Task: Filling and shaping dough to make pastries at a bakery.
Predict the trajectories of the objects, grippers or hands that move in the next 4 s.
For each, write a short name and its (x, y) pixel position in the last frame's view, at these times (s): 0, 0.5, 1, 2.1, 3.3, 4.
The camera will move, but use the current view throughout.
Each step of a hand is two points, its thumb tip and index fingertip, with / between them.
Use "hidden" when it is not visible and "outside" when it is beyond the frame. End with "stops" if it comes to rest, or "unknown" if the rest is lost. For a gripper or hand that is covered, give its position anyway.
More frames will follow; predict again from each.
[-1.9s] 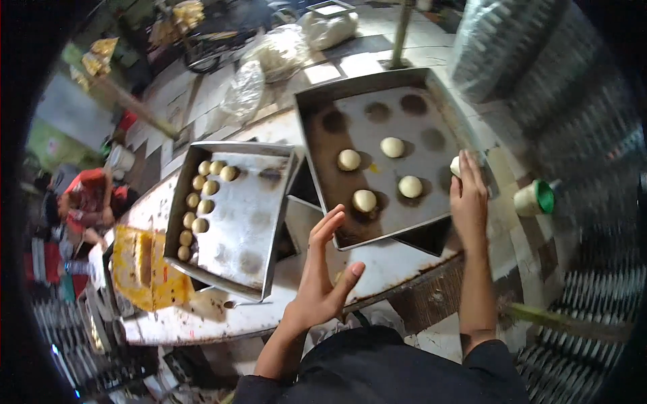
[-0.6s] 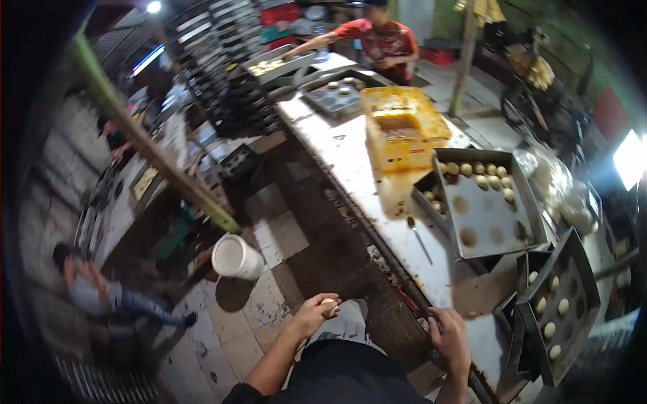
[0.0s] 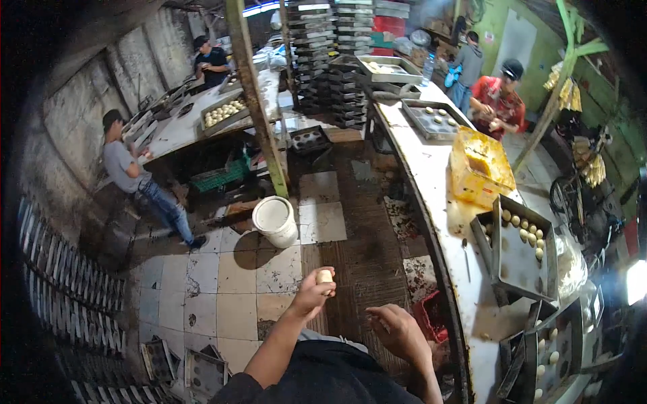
metal spoon: (466, 258) (466, 258) hidden hidden (479, 198) (457, 237)
pale dough ball: (325, 277) (195, 268) (257, 255) (428, 184) (454, 144) (461, 183)
left hand: (334, 281)/(332, 270) (214, 270)/(214, 268) (268, 260)/(270, 256) (417, 184)/(423, 192) (439, 169)/(436, 176) (447, 181)/(455, 191)
right hand: (377, 320)/(375, 309) (372, 363)/(375, 359) (368, 333)/(372, 331) (467, 254)/(469, 256) (485, 198)/(485, 199) (460, 242)/(463, 242)

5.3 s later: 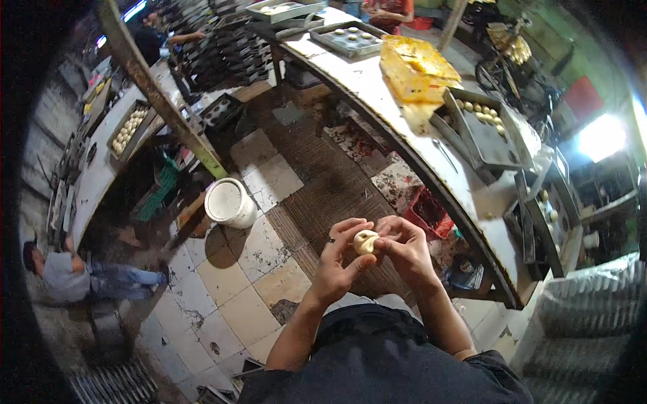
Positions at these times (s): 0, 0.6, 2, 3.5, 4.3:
metal spoon: (445, 155) (445, 155) (445, 155) (445, 155) (425, 81)
pale dough ball: (366, 241) (481, 293) (574, 239) (563, 240) (563, 240)
pale dough ball: (457, 103) (457, 103) (457, 103) (387, 147) (382, 79)
left hand: (369, 248)/(368, 227) (491, 296)/(492, 288) (527, 189)/(528, 181) (394, 144)/(395, 152) (383, 87)/(382, 93)
right hand: (374, 242)/(376, 232) (487, 300)/(490, 294) (572, 239)/(580, 236) (401, 142)/(403, 140) (436, 82)/(434, 81)

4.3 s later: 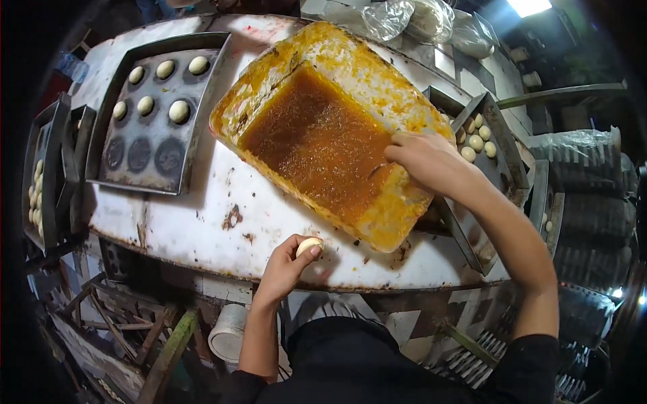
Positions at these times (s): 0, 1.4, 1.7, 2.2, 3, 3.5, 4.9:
metal spoon: (381, 168) (435, 258) (440, 259) stops
pale dough ball: (309, 247) (413, 307) (413, 373) (423, 393) (499, 328) hidden (541, 189)
pale dough ball: (468, 153) (468, 153) (468, 153) (468, 153) (468, 153) (468, 153) (429, 313)
left hand: (318, 249)/(318, 246) (416, 321)/(412, 301) (415, 381)/(413, 364) (430, 402)/(431, 393) (508, 325)/(502, 325) (546, 288)/(548, 278) (421, 307)/(421, 301)
right hand: (406, 162)/(398, 157) (435, 273)/(438, 262) (428, 382)/(424, 377) (432, 396)/(432, 394) (505, 328)/(506, 326) (540, 288)/(531, 276) (440, 284)/(441, 278)

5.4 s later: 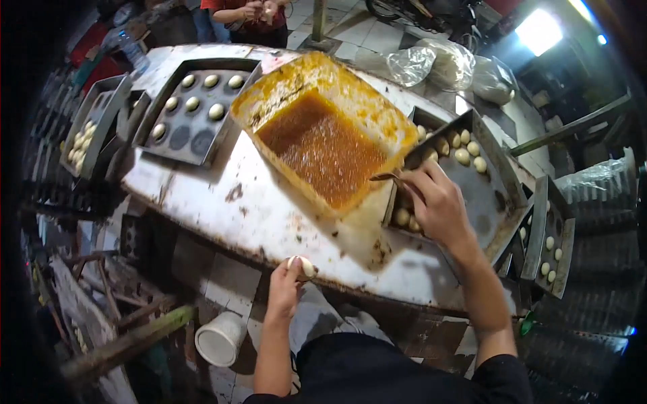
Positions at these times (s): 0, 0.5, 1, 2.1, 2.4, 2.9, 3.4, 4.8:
metal spoon: (389, 178) (360, 183) (364, 237) (423, 271) stops
pale dough ball: (301, 267) (257, 221) (338, 246) outside outside (476, 374) (504, 351) (548, 208)
pale dough ball: (442, 146) (442, 146) (442, 146) (442, 146) (442, 146) (442, 146) (442, 146) (409, 295)
left hand: (297, 257)/(307, 259) (250, 212)/(261, 214) (317, 246)/(337, 240) outside outside (484, 384)/(483, 377) (522, 357)/(517, 354) (389, 285)/(397, 275)
right hand: (408, 190)/(406, 184) (367, 174)/(367, 173) (381, 236)/(382, 231) outside outside (487, 389)/(489, 386) (518, 359)/(519, 341) (462, 308)/(460, 302)

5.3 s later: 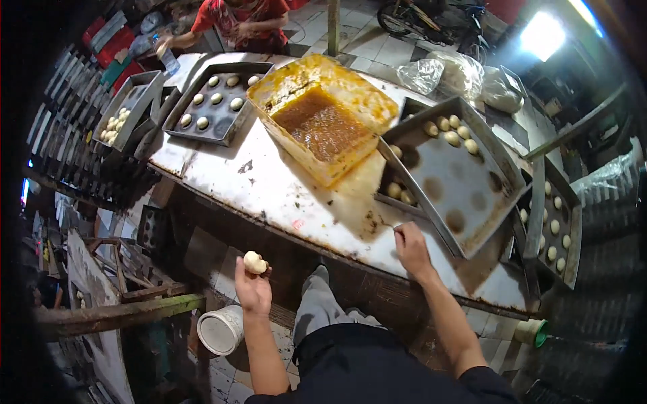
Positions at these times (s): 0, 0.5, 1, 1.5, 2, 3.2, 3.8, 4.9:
metal spoon: (395, 229) (355, 157) (346, 150) (375, 250) (416, 250) stops
pale dough ball: (255, 263) (238, 178) (274, 205) (345, 233) (384, 320) outside (471, 370) (575, 243)
left hand: (242, 259)/(252, 255) (240, 178)/(245, 175) (282, 208)/(280, 198) (321, 228)/(341, 223) (383, 336)/(379, 301) outside (477, 364)/(473, 363) (562, 286)/(562, 244)
right hand: (399, 231)/(399, 226) (367, 147)/(365, 149) (359, 144)/(354, 146) (383, 253)/(385, 251) (400, 328)/(387, 296) outside (474, 366)/(473, 360) (578, 250)/(579, 236)

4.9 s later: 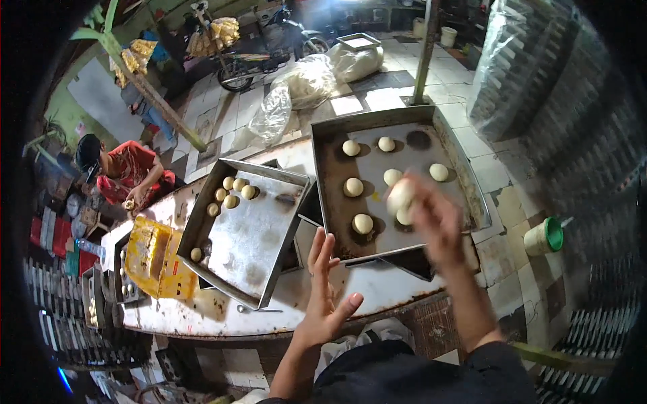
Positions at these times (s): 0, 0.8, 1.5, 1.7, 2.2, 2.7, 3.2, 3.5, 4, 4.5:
metal spoon: (257, 309) (257, 309) (180, 252) (186, 251) (149, 253) (323, 184) (381, 196) (277, 237) (252, 243) (257, 247)
pale dough ball: (401, 195) (422, 137) stops
left hand: (364, 295)/(333, 237) (229, 333)/(230, 342) (215, 325)/(222, 337) (218, 326)/(223, 337) (219, 328)/(225, 332) (308, 352)/(314, 360) (237, 308)/(240, 308) (269, 311)/(267, 309) (219, 329)/(221, 326) (218, 243)/(215, 237)
right hand: (416, 198)/(410, 175) (271, 315)/(268, 302) (182, 241)/(184, 240) (185, 237)/(188, 235) (160, 243)/(163, 243) (353, 180)/(346, 175) (399, 194)/(399, 192) (297, 232)/(298, 230) (271, 240)/(272, 238) (278, 252)/(278, 247)

